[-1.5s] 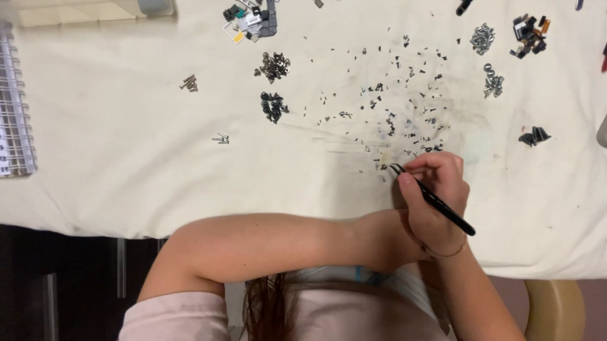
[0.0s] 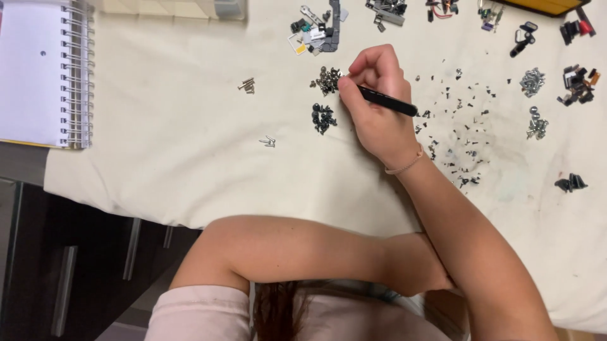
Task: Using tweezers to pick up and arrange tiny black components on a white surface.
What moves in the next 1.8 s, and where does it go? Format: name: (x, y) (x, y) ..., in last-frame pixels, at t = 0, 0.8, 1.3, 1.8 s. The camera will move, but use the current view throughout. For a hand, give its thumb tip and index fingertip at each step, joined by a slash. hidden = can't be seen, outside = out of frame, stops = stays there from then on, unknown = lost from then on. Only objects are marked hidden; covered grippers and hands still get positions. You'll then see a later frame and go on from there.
black curved tweezers: (381, 99) (489, 179) (486, 178) (510, 152)
tiny metal screw: hidden (437, 142) (437, 142) (442, 121)
left hand: (426, 287)/(458, 290) (444, 280)/(460, 278) (444, 281)/(461, 278) (438, 284)/(467, 279)
right hand: (344, 79)/(357, 75) (456, 158)/(483, 151) (455, 156)/(481, 151) (478, 126)/(502, 129)

